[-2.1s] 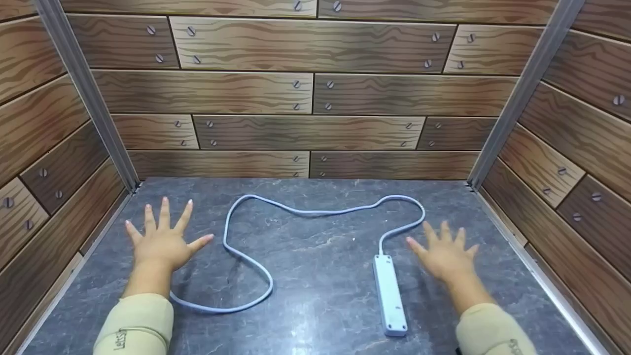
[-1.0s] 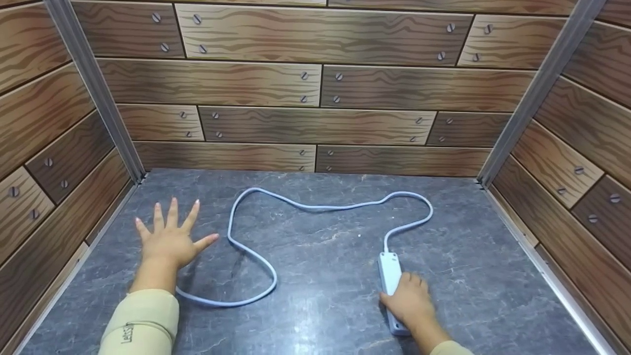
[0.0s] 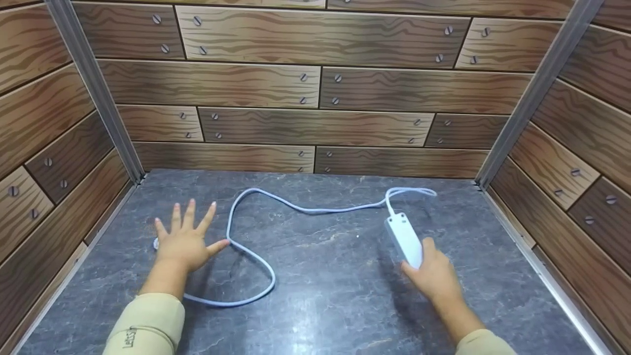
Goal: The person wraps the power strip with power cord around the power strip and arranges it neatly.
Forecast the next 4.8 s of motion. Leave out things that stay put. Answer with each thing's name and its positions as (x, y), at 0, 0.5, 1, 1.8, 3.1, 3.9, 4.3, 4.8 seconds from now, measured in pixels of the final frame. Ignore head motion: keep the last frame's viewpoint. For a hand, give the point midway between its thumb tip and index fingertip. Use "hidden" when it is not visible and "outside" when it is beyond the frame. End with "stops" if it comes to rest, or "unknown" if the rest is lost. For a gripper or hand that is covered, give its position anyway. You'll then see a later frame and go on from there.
light blue power strip with cord: (410, 248) (397, 244) (366, 260) (347, 291) (350, 302) (397, 258) (402, 253) (393, 256)
left hand: (237, 225) (276, 232) (305, 214) (325, 235) (320, 249) (266, 237) (302, 280) (345, 263)
right hand: (418, 257) (401, 252) (376, 269) (355, 296) (356, 307) (403, 265) (409, 257) (401, 260)

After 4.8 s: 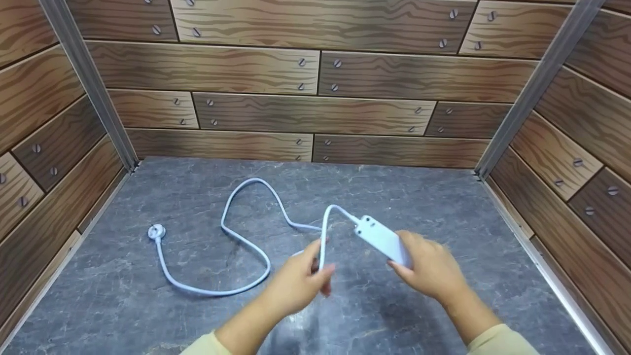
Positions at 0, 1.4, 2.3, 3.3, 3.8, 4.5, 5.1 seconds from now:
light blue power strip with cord: (392, 247) (371, 249) (374, 297) (376, 309) (373, 263) (393, 241) (393, 236)
left hand: (343, 253) (365, 314) (339, 273) (331, 227) (323, 234) (330, 269) (323, 284)
right hand: (399, 250) (375, 256) (379, 302) (381, 316) (375, 272) (395, 239) (396, 240)

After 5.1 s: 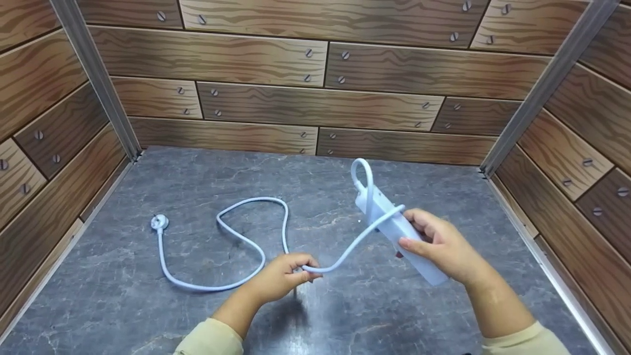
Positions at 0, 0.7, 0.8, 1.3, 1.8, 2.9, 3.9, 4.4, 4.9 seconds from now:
light blue power strip with cord: (399, 233) (360, 300) (358, 309) (349, 337) (359, 310) (415, 217) (423, 205) (410, 208) (377, 272)
left hand: (327, 279) (329, 275) (332, 274) (335, 255) (335, 244) (314, 246) (330, 270) (332, 284) (327, 271)
right hand: (403, 236) (364, 305) (361, 313) (355, 345) (366, 318) (423, 227) (425, 203) (411, 208) (383, 276)

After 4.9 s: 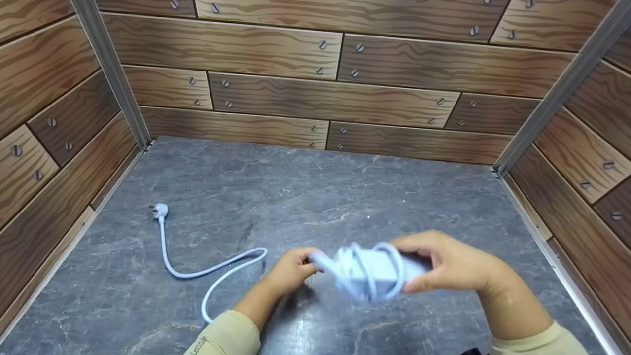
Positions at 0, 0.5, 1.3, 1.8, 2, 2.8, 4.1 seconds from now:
light blue power strip with cord: (388, 270) (385, 301) (384, 257) (402, 222) (406, 213) (405, 203) (387, 321)
left hand: (336, 267) (339, 250) (348, 241) (356, 240) (358, 239) (364, 258) (352, 252)
right hand: (397, 274) (391, 310) (389, 265) (408, 231) (412, 223) (406, 204) (392, 334)

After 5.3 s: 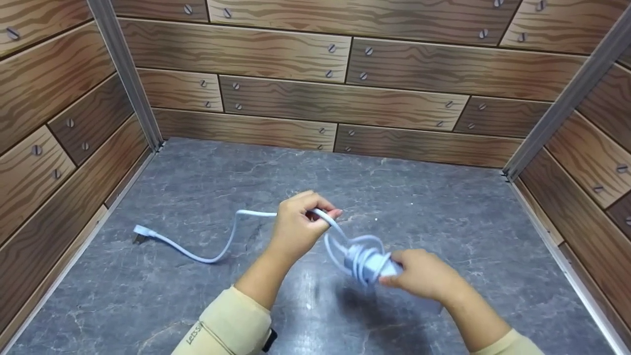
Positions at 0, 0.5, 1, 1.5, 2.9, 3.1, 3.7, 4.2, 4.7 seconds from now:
light blue power strip with cord: (386, 268) (390, 245) (419, 214) (420, 213) (389, 263) (385, 284) (391, 322) (378, 303) (377, 269)
left hand: (346, 217) (353, 230) (351, 241) (357, 262) (342, 267) (339, 265) (310, 231) (320, 214) (345, 235)
right hand: (389, 278) (392, 249) (421, 215) (425, 213) (388, 268) (386, 291) (397, 332) (385, 311) (382, 276)

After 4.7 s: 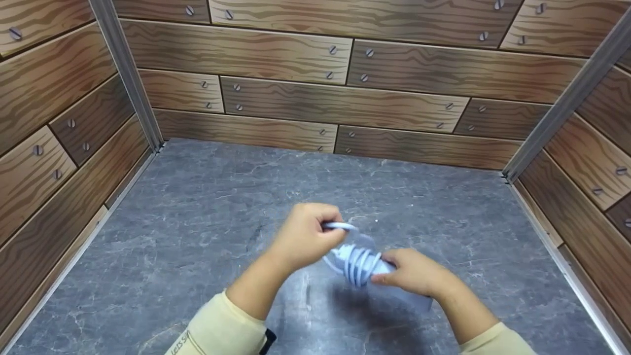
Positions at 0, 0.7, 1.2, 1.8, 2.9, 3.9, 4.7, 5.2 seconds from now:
light blue power strip with cord: (379, 270) (404, 237) (417, 219) (415, 218) (373, 319) (371, 297) (400, 238) (407, 225)
left hand: (347, 237) (354, 260) (363, 267) (354, 258) (334, 238) (361, 241) (364, 255) (358, 267)
right hand: (383, 278) (405, 241) (420, 219) (415, 219) (380, 330) (377, 302) (402, 241) (409, 227)

